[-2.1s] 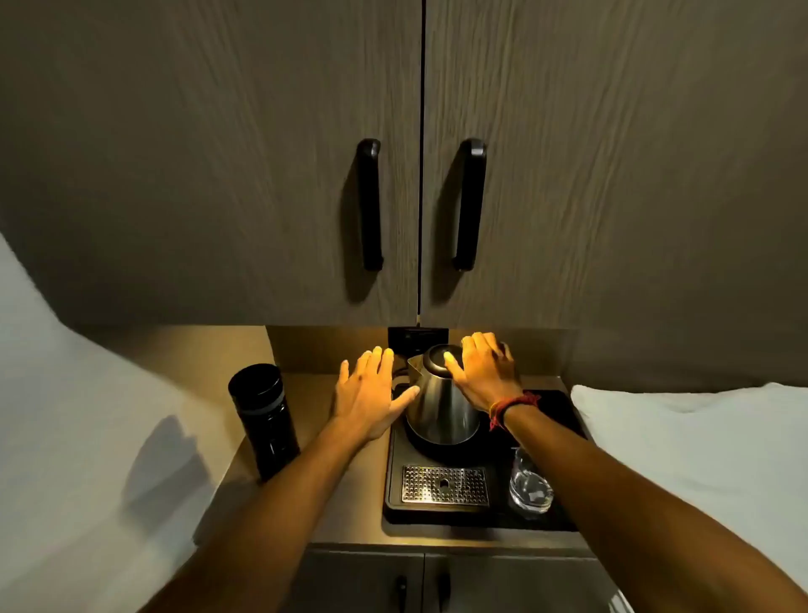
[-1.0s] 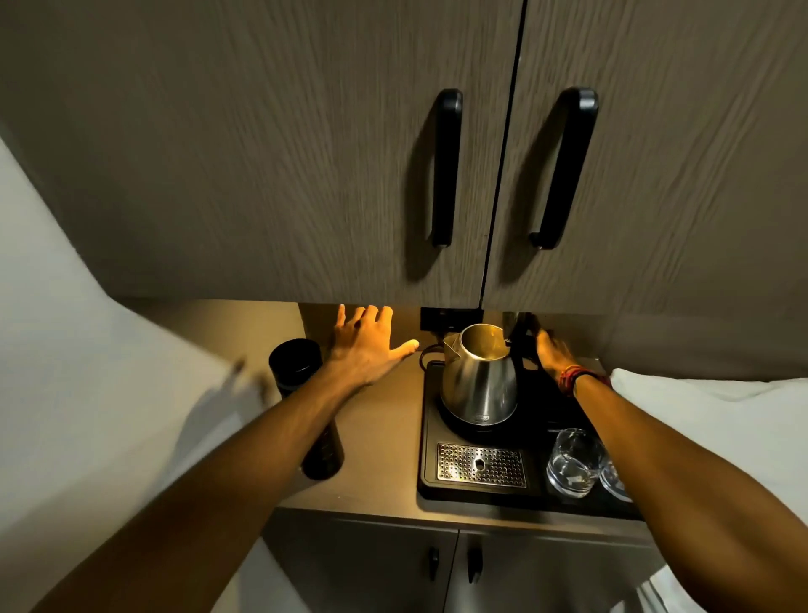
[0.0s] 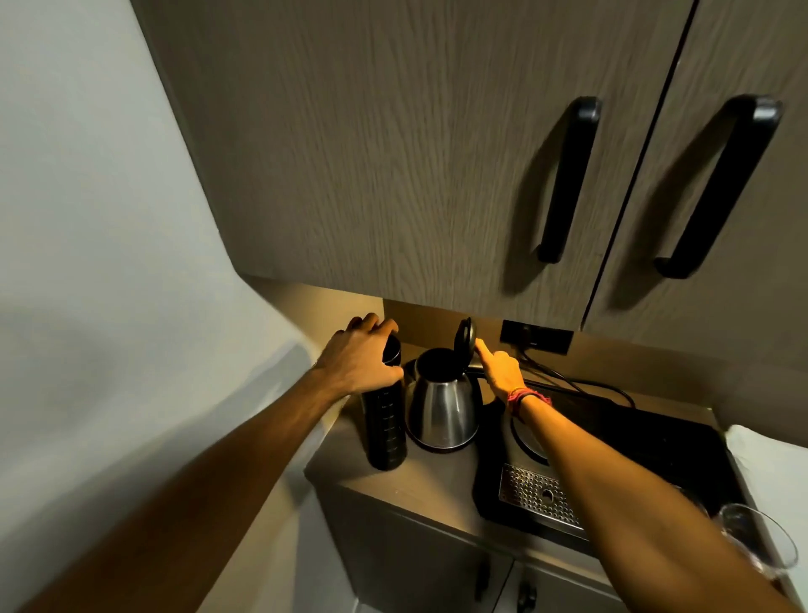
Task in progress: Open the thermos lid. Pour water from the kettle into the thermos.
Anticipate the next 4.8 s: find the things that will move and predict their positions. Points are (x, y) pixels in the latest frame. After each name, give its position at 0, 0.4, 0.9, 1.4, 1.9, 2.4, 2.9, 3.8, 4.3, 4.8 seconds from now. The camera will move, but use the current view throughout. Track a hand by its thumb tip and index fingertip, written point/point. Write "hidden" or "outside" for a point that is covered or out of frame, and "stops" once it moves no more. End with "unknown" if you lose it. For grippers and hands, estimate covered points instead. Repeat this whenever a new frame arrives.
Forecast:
tall black thermos: (384, 411) (384, 411) (384, 411) (384, 411) (384, 411) (384, 415) (385, 419) (393, 397) stops
round black thermos lid: (388, 345) (385, 347) (418, 419) (446, 479) (433, 478) stops
left hand: (400, 370)/(393, 333) (406, 368)/(385, 326) (467, 422)/(446, 380) (462, 496)/(440, 449) (420, 366)/(365, 330) (410, 395)/(378, 362) (420, 388)/(394, 360) (419, 389)/(395, 351) stops
right hand: (482, 348)/(483, 351) (474, 351)/(481, 347) (477, 358)/(486, 333) (483, 382)/(476, 344) (482, 375)/(479, 336) (480, 372)/(482, 338) (475, 364)/(484, 338) (474, 351)/(491, 335) stops

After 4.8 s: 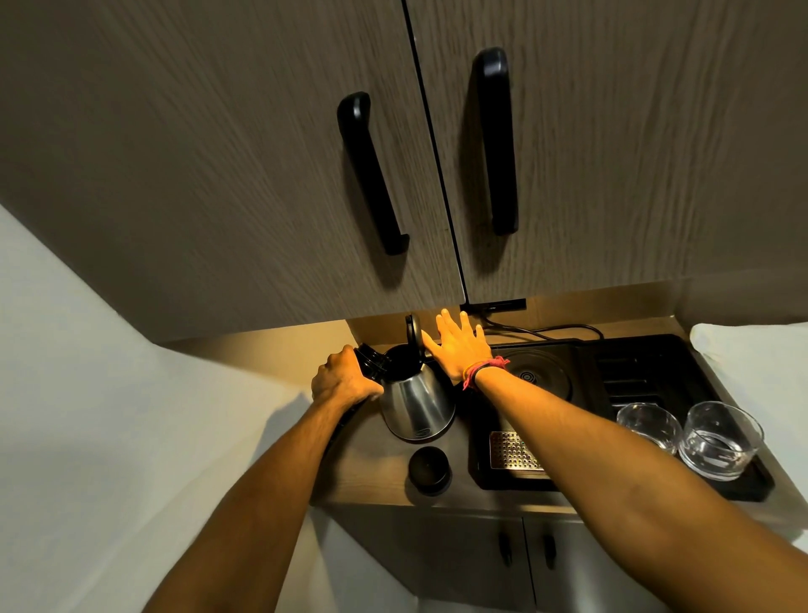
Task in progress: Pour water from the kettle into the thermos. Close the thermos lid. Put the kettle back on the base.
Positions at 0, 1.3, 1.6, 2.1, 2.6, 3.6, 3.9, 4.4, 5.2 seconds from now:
stainless steel electric kettle: (415, 396) (415, 396) (415, 396) (415, 396) (415, 396) (415, 396) (415, 396) (415, 396) (415, 379)
tall black thermos: (348, 409) (339, 425) (339, 426) (341, 425) (336, 428) (341, 429) (339, 429) (335, 413) (335, 413)
round black thermos lid: (428, 468) (428, 468) (428, 468) (420, 470) (354, 389) (307, 375) (299, 377) (312, 376) (312, 376)
left hand: (380, 393)/(354, 361) (357, 394)/(312, 384) (360, 399)/(310, 386) (364, 428)/(321, 405) (353, 424)/(315, 398) (347, 414)/(318, 399) (347, 416)/(316, 401) (412, 413)/(388, 414) (428, 383)/(390, 329)
right hand: (426, 343)/(438, 318) (386, 359)/(383, 335) (381, 373)/(378, 350) (410, 491)/(407, 461) (327, 402)/(328, 364) (287, 404)/(302, 365) (266, 391)/(328, 386) (398, 355)/(411, 335) (447, 351)/(448, 343)

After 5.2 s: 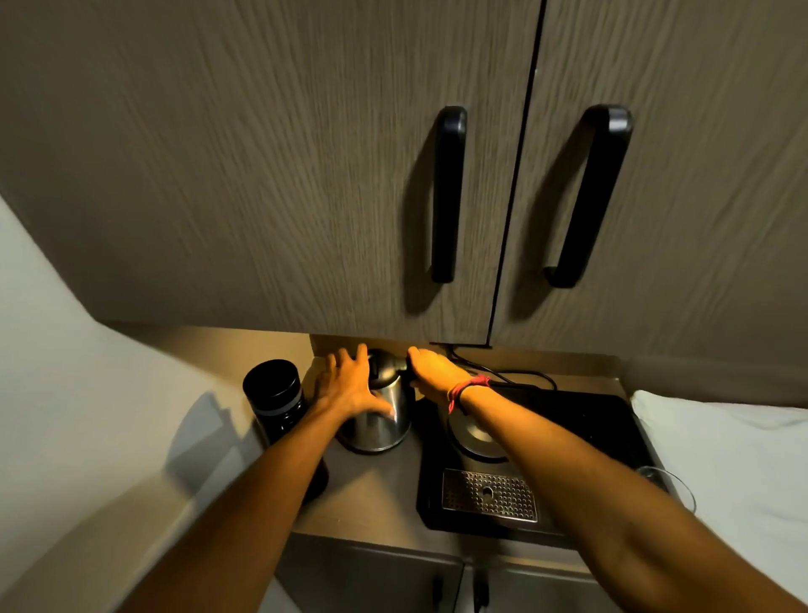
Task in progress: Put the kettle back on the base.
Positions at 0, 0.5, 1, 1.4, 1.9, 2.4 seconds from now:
stainless steel electric kettle: (379, 404) (470, 393) (496, 402) (498, 409) stops
left hand: (396, 412)/(363, 347) (495, 397)/(457, 361) (526, 410)/(486, 348) (525, 417)/(481, 351) (527, 414)/(476, 341) (525, 412)/(495, 339)
right hand: (421, 381)/(423, 373) (512, 368)/(514, 367) (545, 377)/(541, 360) (543, 383)/(541, 358) (553, 404)/(560, 344) (574, 416)/(572, 352)

